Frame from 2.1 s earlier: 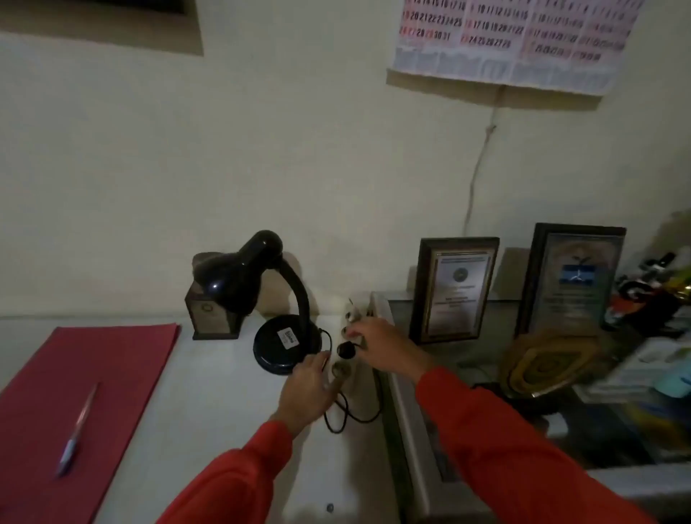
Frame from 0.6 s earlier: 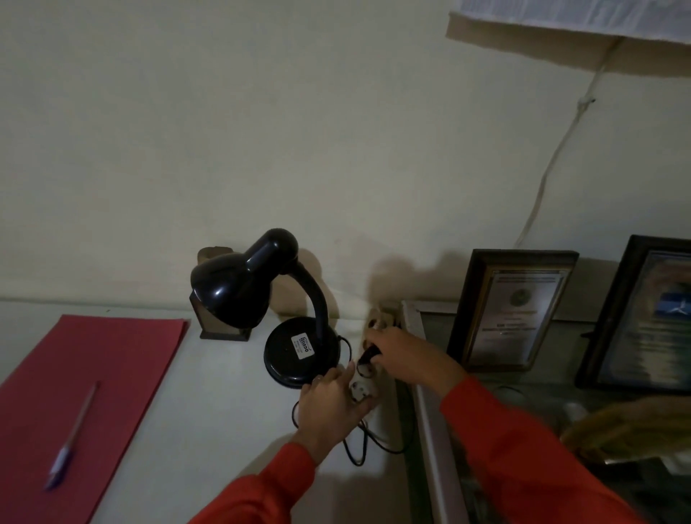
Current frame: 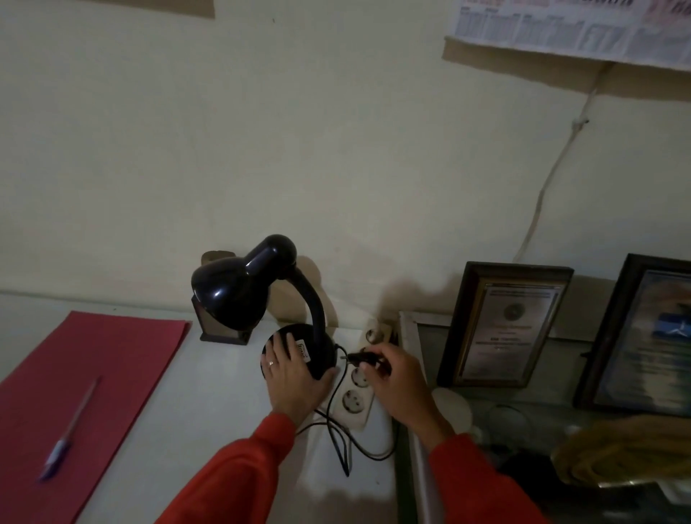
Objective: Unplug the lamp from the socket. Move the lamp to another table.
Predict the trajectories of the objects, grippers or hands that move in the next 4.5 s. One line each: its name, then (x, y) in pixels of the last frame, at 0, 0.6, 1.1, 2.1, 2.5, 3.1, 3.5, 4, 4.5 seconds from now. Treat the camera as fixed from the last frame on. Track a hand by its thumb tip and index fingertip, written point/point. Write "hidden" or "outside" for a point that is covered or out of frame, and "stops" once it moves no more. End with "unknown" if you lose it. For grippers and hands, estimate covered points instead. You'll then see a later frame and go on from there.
black gooseneck desk lamp: (248, 282) (227, 286) (196, 296) (212, 305) (213, 310) (208, 306) (211, 289) (249, 340) hidden
black two-pin plug with cord: (365, 359) (362, 365) (350, 368) (331, 339) (332, 349) (334, 351) (368, 309) (625, 342) hidden
left hand: (336, 367)/(288, 336) (289, 417)/(274, 355) (244, 407)/(245, 401) (223, 327)/(212, 272) (245, 321)/(190, 292) (225, 326)/(190, 303) (210, 308)/(158, 251) (235, 365)/(185, 237) unknown
right hand: (361, 363)/(363, 353) (361, 369)/(361, 358) (349, 376)/(349, 364) (335, 346)/(333, 341) (335, 357)/(333, 348) (337, 361)/(336, 353) (373, 317)/(371, 310) (644, 363)/(651, 343) unknown

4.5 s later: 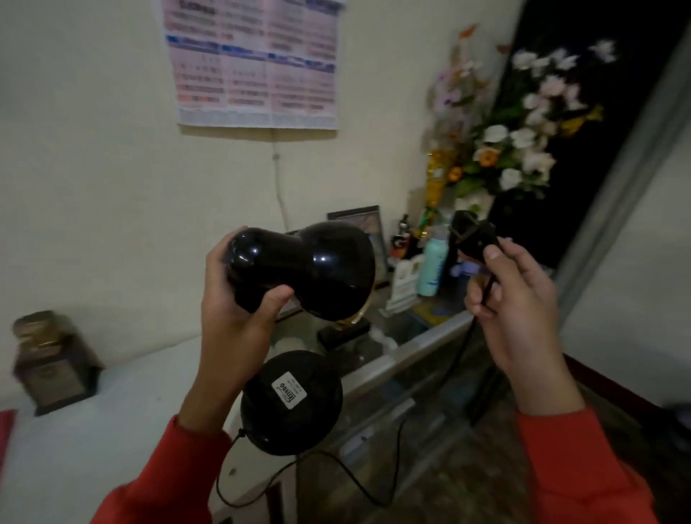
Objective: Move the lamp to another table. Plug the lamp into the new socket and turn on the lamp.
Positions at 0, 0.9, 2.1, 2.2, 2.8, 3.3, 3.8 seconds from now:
black gooseneck desk lamp: (297, 276) outside hidden hidden hidden hidden hidden

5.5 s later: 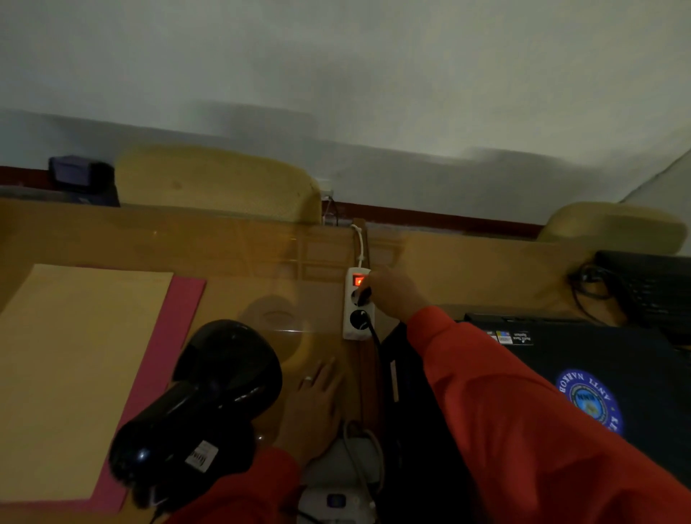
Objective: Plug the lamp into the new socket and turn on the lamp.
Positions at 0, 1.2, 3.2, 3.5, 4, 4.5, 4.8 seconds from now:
black gooseneck desk lamp: (200, 400) (200, 400) (227, 387) (220, 397) (215, 413) (164, 476) (159, 484)
left hand: (336, 402)/(343, 366) (335, 400)/(340, 374) outside/(191, 477) outside/(183, 480) outside/(204, 502) outside outside
right hand: (370, 292)/(362, 289) (365, 294)/(362, 284) outside outside outside outside outside

